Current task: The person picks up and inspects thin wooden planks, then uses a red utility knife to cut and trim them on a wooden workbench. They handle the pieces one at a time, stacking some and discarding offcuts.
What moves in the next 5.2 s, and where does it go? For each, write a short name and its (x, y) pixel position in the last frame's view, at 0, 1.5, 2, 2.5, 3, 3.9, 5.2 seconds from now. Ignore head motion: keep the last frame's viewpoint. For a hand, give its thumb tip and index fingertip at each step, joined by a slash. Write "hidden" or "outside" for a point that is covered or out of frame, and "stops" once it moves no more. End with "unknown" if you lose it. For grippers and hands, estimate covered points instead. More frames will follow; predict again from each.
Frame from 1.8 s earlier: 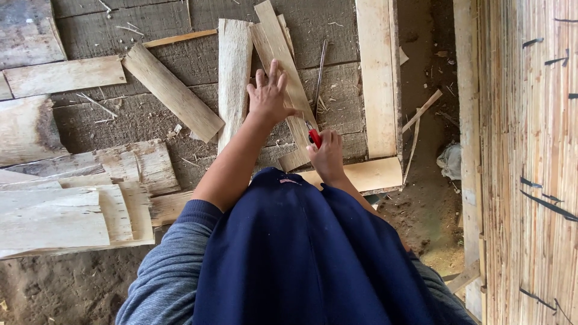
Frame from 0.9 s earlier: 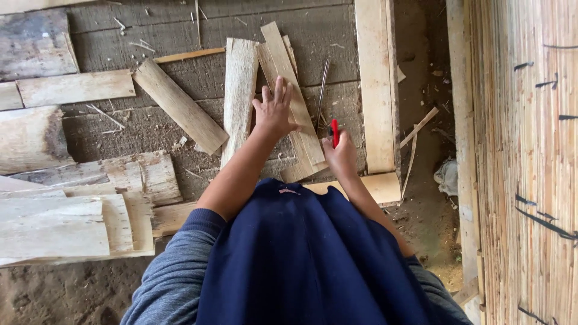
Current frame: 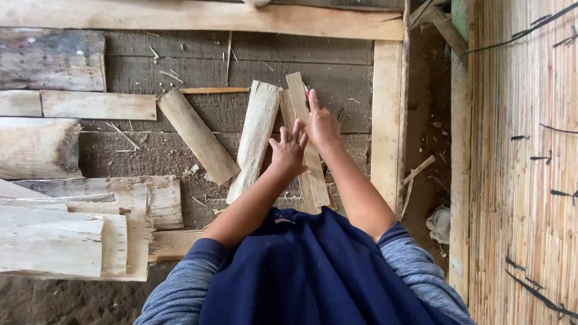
red utility knife: (309, 97) (325, 168) (330, 188) (333, 202) (338, 214) (331, 195) (336, 196)
tan wooden plank: (296, 149) (294, 149) (298, 150) (302, 153) (304, 154) (299, 156) (314, 152)
long narrow wooden strip: (308, 140) (308, 137) (310, 138) (314, 144) (316, 145) (311, 142) (352, 141)
left hand: (308, 174)/(304, 135) (308, 170)/(309, 135) (318, 188)/(308, 142) (322, 199)/(315, 155) (323, 201)/(316, 154) (312, 176)/(310, 153) (313, 189)/(308, 183)
right hand: (303, 121)/(311, 93) (331, 189)/(328, 164) (338, 212)/(335, 183) (338, 223)/(338, 197) (343, 242)/(344, 214) (326, 210)/(335, 204) (330, 204)/(340, 205)

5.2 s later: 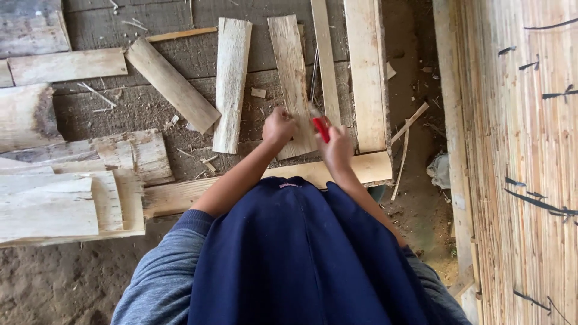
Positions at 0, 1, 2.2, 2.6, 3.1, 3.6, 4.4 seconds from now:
red utility knife: (321, 128) (335, 125) (296, 133) (289, 130) (287, 132) (287, 132) (289, 142)
tan wooden plank: (292, 86) (259, 54) (259, 59) stops
small square wood offcut: hidden (318, 121) (297, 122) stops
left hand: (297, 124)/(291, 120) (273, 94)/(273, 82) (263, 129)/(264, 120) (268, 147)/(281, 129) stops
right hand: (316, 137)/(326, 136) (310, 126)/(320, 131) (297, 149)/(299, 126) (292, 147)/(292, 120) (290, 145)/(290, 119) (289, 148)/(291, 121) (292, 160)/(294, 134)

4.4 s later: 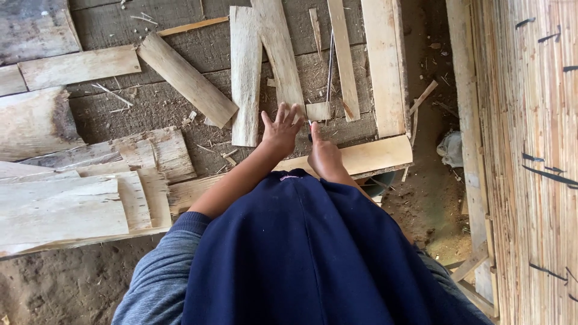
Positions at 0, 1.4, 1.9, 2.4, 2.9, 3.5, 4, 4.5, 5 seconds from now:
red utility knife: (311, 133) (326, 115) (302, 125) (268, 108) (263, 103) (259, 91) (259, 80) (252, 92) (240, 133)
tan wooden plank: (280, 52) (298, 47) (258, 58) (230, 84) (236, 87) (213, 72) (213, 62) (222, 64) (223, 96)
brownish curved wooden plank: (187, 79) (187, 79) (187, 79) (187, 79) (187, 79) (189, 77) (186, 58) (211, 63) (213, 89)
whitish wooden plank: (246, 76) (246, 76) (246, 76) (246, 76) (246, 76) (246, 76) (246, 76) (229, 28) (222, 58)
left hand: (288, 141)/(302, 120) (297, 119)/(296, 110) (262, 119)/(262, 110) (226, 134)/(226, 124) (241, 131)/(243, 131) (200, 92)/(163, 86) (190, 72)/(198, 75) (240, 92)/(238, 92) (237, 109)/(236, 107)
right hand: (315, 151)/(315, 124) (314, 121)/(320, 116) (289, 131)/(294, 126) (253, 115)/(263, 108) (246, 118)/(259, 109) (239, 113)/(253, 98) (243, 100)/(253, 87) (249, 102)/(259, 92) (330, 90)/(338, 79)

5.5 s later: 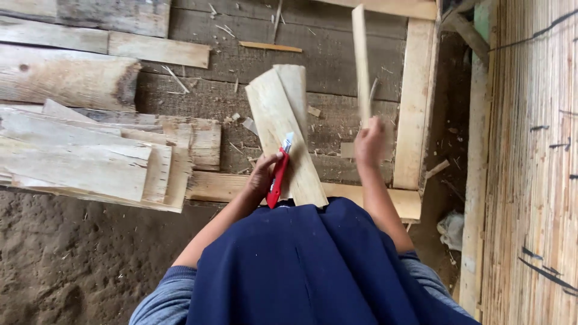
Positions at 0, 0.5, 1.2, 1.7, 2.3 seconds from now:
red utility knife: (280, 170) (183, 155) (160, 143) (173, 144) (164, 139)
tan wooden plank: (284, 137) (175, 123) (153, 110) (167, 111) (152, 102)
whitish wooden plank: (295, 104) (141, 78) (114, 69) (129, 71) (96, 57)
long narrow wooden strip: (362, 70) (216, 53) (209, 117) (231, 112) (257, 107)
left hand: (283, 153)/(282, 146) (178, 138)/(179, 133) (148, 128)/(156, 121) (164, 130)/(169, 123) (152, 122)/(162, 115)
right hand: (367, 130)/(369, 120) (235, 104)/(237, 99) (233, 141)/(233, 138) (241, 153)/(242, 149) (271, 159)/(273, 158)

